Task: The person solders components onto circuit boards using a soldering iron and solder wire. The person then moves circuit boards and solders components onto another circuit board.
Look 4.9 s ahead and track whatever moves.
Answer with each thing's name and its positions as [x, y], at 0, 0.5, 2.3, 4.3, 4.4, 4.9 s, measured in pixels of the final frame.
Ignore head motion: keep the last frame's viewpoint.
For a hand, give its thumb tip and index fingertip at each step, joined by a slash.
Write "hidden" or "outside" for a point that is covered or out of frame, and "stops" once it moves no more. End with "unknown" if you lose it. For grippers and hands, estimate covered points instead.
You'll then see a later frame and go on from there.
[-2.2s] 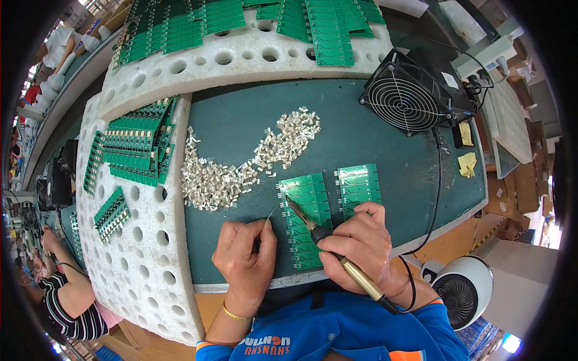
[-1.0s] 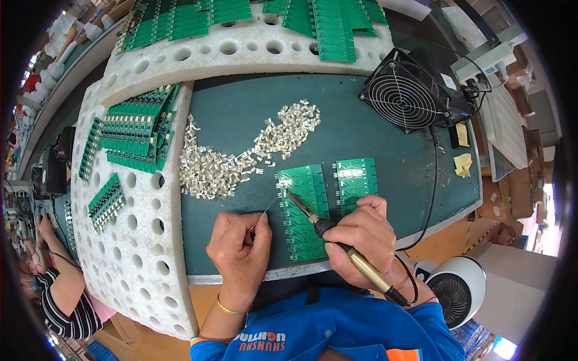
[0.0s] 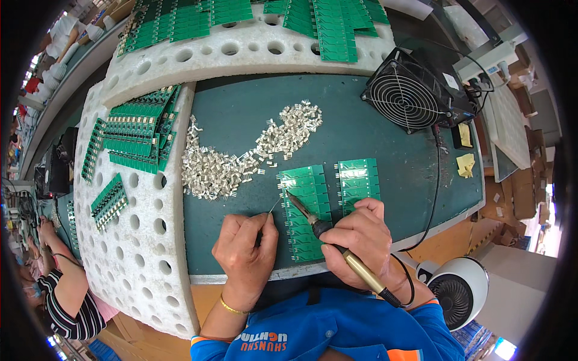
soldering iron with gold handle: [344, 251] [344, 252] [342, 261] [343, 261] [343, 260] [340, 266]
right hand: [324, 243]/[327, 239] [323, 243]/[326, 239] [323, 254]/[325, 248] [325, 254]/[327, 249] [325, 254]/[327, 249] [321, 261]/[324, 253]

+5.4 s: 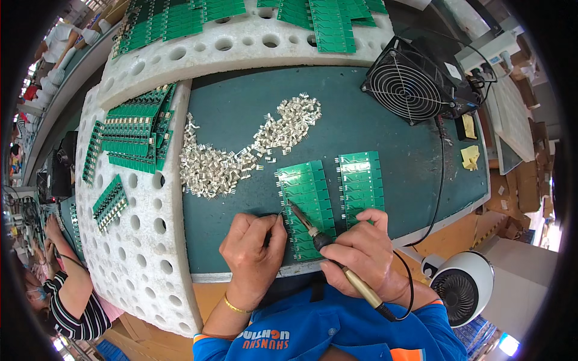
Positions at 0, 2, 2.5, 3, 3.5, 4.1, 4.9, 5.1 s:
soldering iron with gold handle: [342, 265] [343, 269] [349, 272] [356, 265] [351, 266] [358, 265] [354, 268] [353, 268]
thin solder wire: [281, 213] [282, 213] [281, 214] [267, 222] [266, 224] [266, 225] [277, 224] [279, 222]
left hand: [275, 218]/[273, 219] [276, 218]/[276, 220] [275, 219]/[273, 223] [263, 223]/[258, 232] [262, 227]/[256, 236] [262, 228]/[257, 238] [274, 231]/[272, 232] [275, 230]/[273, 229]
right hand: [321, 262]/[325, 252] [325, 264]/[327, 256] [330, 267]/[333, 259] [334, 262]/[338, 251] [331, 261]/[333, 253] [339, 261]/[341, 254] [334, 263]/[337, 257] [333, 261]/[337, 257]

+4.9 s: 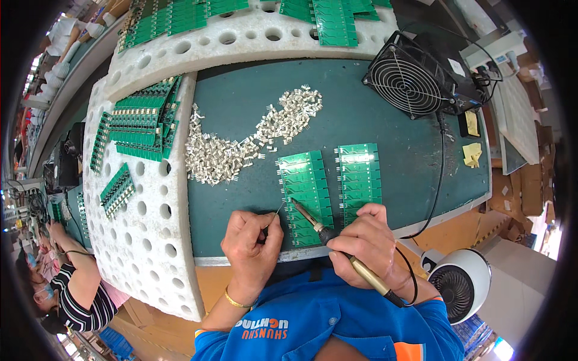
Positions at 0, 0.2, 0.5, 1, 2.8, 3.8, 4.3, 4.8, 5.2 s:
soldering iron with gold handle: [350, 256] [348, 256] [347, 254] [346, 255] [341, 263] [346, 255] [346, 254] [342, 261] [342, 267]
right hand: [330, 250]/[333, 244] [330, 248]/[333, 244] [329, 247]/[330, 244] [328, 247]/[329, 243] [322, 259]/[326, 249] [326, 252]/[329, 243] [327, 251]/[329, 243] [324, 258]/[327, 247] [320, 265]/[325, 253]

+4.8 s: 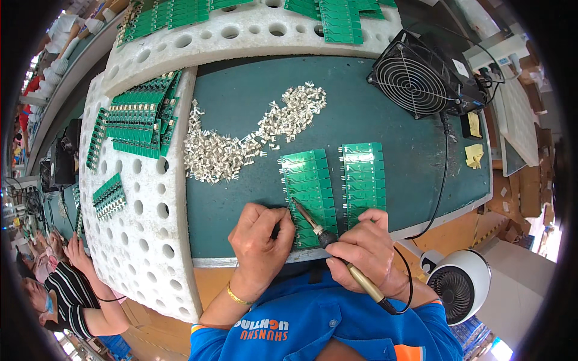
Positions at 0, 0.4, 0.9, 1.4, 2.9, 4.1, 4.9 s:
soldering iron with gold handle: [346, 263] [345, 269] [342, 270] [351, 271] [361, 258] [353, 264] [353, 265]
thin solder wire: [288, 207] [288, 208] [288, 207] [279, 214] [277, 215] [285, 214] [288, 215]
left hand: [284, 215]/[284, 214] [284, 218]/[285, 216] [284, 216]/[286, 214] [275, 221]/[273, 221] [274, 220]/[270, 219] [280, 221]/[278, 220] [283, 221]/[282, 221]
right hand: [326, 260]/[330, 249] [323, 267]/[328, 255] [320, 269]/[326, 255] [329, 268]/[335, 256] [341, 254]/[343, 244] [332, 259]/[336, 251] [332, 259]/[336, 251]

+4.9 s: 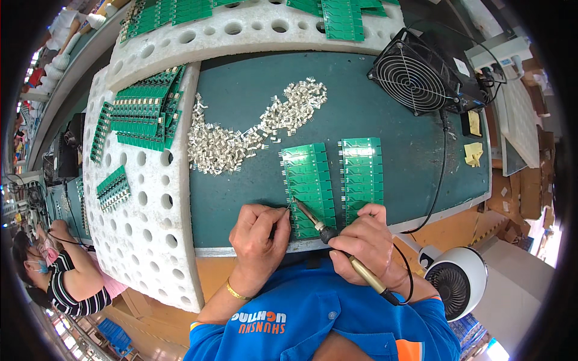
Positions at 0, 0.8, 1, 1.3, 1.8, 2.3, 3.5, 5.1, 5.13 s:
soldering iron with gold handle: [350, 256] [343, 265] [343, 265] [343, 267] [341, 268] [349, 265] [360, 258] [337, 304] [336, 306]
thin solder wire: [288, 207] [290, 208] [289, 207] [291, 208] [290, 208] [283, 209] [277, 209] hidden hidden
left hand: [284, 212]/[282, 212] [285, 214]/[284, 212] [286, 216]/[283, 212] [287, 217]/[285, 213] [287, 215]/[285, 212] [280, 213]/[276, 215] [276, 212]/[269, 216] [291, 293]/[293, 267] [296, 298]/[299, 271]
right hand: [330, 250]/[333, 242] [323, 259]/[328, 250] [322, 260]/[328, 250] [320, 263]/[328, 252] [319, 265]/[328, 253] [328, 260]/[334, 250] [341, 251]/[344, 244] [326, 340]/[327, 307] [325, 339]/[327, 308]

